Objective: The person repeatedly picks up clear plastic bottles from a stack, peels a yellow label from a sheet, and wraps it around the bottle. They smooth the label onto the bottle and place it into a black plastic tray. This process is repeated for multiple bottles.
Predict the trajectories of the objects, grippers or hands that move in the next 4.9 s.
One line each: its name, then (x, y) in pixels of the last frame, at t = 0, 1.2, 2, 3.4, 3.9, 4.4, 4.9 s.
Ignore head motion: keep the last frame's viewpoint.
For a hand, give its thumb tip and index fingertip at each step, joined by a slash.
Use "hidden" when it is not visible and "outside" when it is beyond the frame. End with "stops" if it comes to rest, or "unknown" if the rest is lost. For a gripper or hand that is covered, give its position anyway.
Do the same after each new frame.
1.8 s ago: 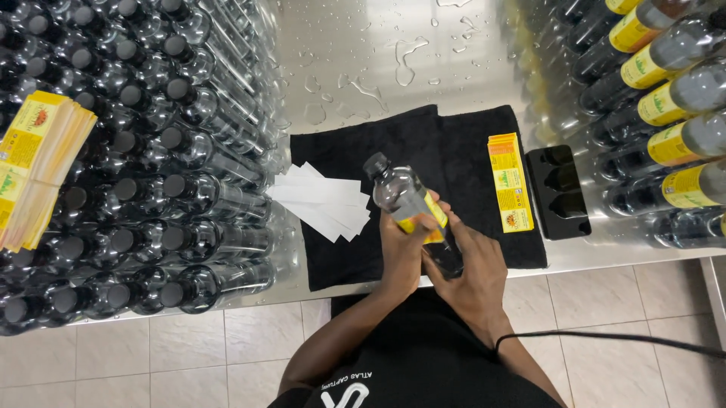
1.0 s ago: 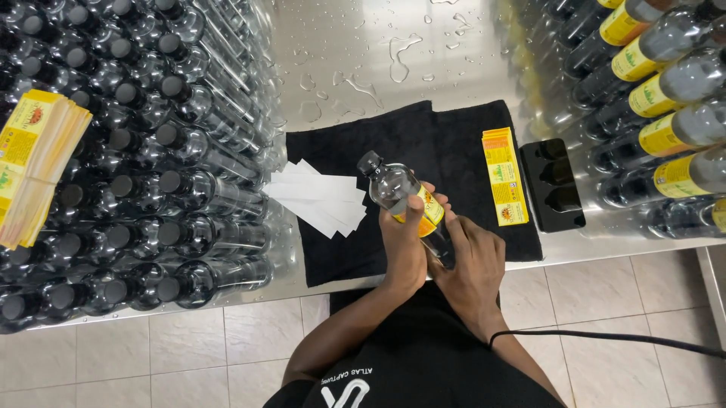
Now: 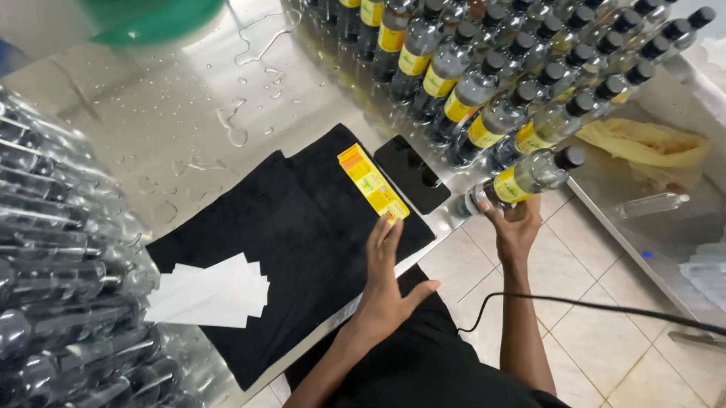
clear plastic bottle with black cap and yellow label: (520, 181) (517, 155) hidden (510, 158) stops
clear plastic bottle with black cap: hidden hidden outside (306, 247) stops
yellow bottle label: (373, 184) (373, 184) (373, 184) (366, 191) (357, 207) (329, 229) (326, 239)
white label backing paper: hidden hidden hidden hidden (359, 207) (334, 227) (332, 237)
left hand: (437, 282)/(399, 222) (371, 392)/(345, 403) outside (317, 237)/(241, 232) (313, 242)/(255, 224) (295, 238)/(297, 228) (318, 246)/(319, 238)
right hand: (482, 203)/(515, 171) (494, 180)/(516, 171) (246, 252)/(221, 241) (389, 223)/(382, 205) (392, 211)/(384, 201) (358, 231)/(355, 216) (328, 248)/(324, 232)

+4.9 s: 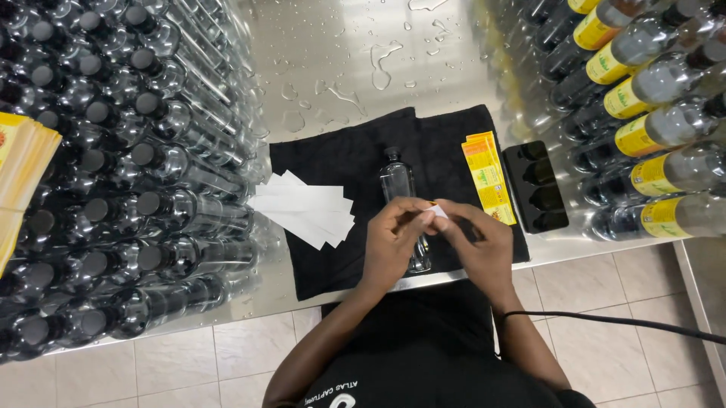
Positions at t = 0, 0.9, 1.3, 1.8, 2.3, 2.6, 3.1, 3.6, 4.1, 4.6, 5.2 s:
yellow bottle label: (438, 211) (436, 227) (442, 209) (440, 218) (457, 189) (387, 220) (401, 225) (419, 222) (409, 205) (407, 199) (407, 198)
white label backing paper: (438, 212) (436, 249) (447, 238) (406, 234) (308, 209) stops
left hand: (431, 214)/(431, 207) (429, 221)/(423, 194) (449, 274)/(431, 225) (392, 230)/(415, 224) (275, 179)/(261, 164) (360, 212)/(367, 190) (372, 221)/(368, 216) (392, 228)/(384, 228) (382, 205)/(376, 202) (382, 200)/(377, 193) (382, 198)/(378, 194)
right hand: (435, 220)/(439, 203) (454, 225)/(451, 217) (469, 224)/(473, 218) (426, 247)/(426, 232) (513, 216)/(509, 208) (429, 248)/(420, 255) (477, 225)/(460, 208) (430, 227)/(436, 230) (424, 204)/(432, 207) (416, 191)/(421, 192) (418, 191)/(425, 194)

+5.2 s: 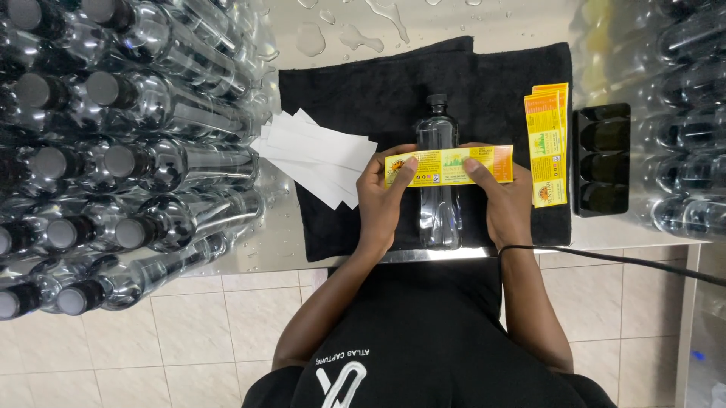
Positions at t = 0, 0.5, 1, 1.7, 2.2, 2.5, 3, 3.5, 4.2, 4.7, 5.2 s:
clear plastic bottle with black cap: (439, 173) (439, 173) (439, 173) (441, 174) (483, 163) (502, 161) (456, 183) (445, 198) (443, 182) (443, 173) (461, 174)
yellow bottle label: (449, 167) (448, 166) (449, 166) (453, 167) (488, 195) (507, 195) (461, 222) (464, 239) (457, 200) (455, 187) (473, 190)
left hand: (417, 164)/(410, 154) (417, 163)/(410, 153) (417, 164)/(410, 156) (428, 162)/(416, 167) (440, 194)/(410, 151) (473, 260)/(465, 202) (414, 233)/(448, 148) (451, 258)/(460, 163) (491, 211)/(465, 157) (500, 203)/(461, 144) (470, 205)/(465, 132)
right hand: (463, 157)/(469, 160) (463, 160)/(467, 161) (461, 158)/(467, 160) (461, 168)/(471, 170) (466, 218)/(451, 187) (465, 200)/(487, 170) (438, 212)/(490, 178) (435, 237)/(478, 200) (430, 248)/(468, 209) (441, 224)/(489, 189) (440, 236)/(494, 195)

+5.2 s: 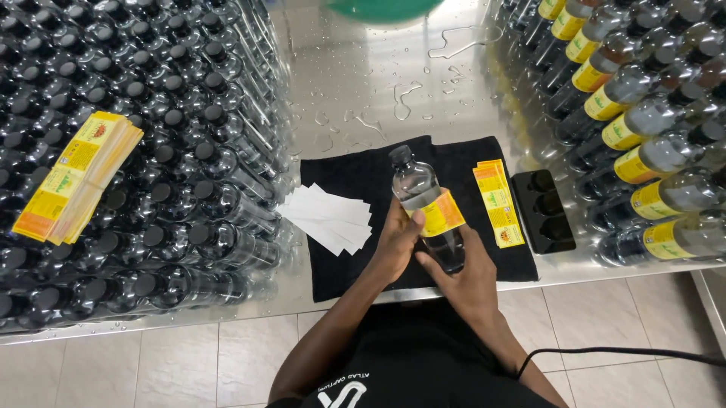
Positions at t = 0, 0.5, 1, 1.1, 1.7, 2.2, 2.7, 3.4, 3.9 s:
clear plastic bottle with black cap: (428, 211) (429, 223) (422, 221) (423, 222) (416, 224) (415, 222) (417, 221) (423, 218) (472, 236)
yellow bottle label: (434, 215) (434, 227) (428, 225) (428, 226) (420, 225) (418, 225) (417, 224) (424, 224) (461, 248)
left hand: (427, 214)/(423, 179) (432, 220)/(423, 184) (427, 213)/(404, 182) (429, 212)/(404, 181) (431, 224)/(411, 186) (434, 232)/(420, 198) (438, 233)/(421, 198) (456, 239)/(430, 203) (489, 289)/(449, 196)
right hand: (418, 257)/(453, 222) (449, 215)/(453, 217) (449, 217)/(452, 219) (450, 217)/(452, 220) (461, 228)/(465, 198) (419, 260)/(433, 221) (419, 264)/(448, 215) (422, 261)/(458, 216) (464, 270)/(469, 225)

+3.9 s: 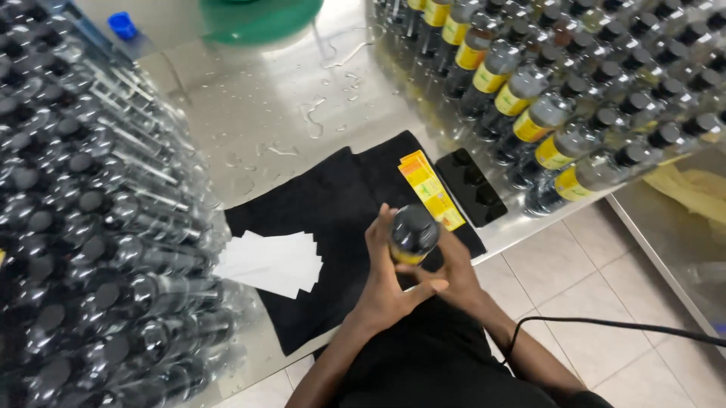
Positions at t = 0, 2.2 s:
left hand: (446, 288)/(381, 210) (324, 306)/(313, 296)
right hand: (418, 276)/(410, 227) (317, 6)/(327, 6)

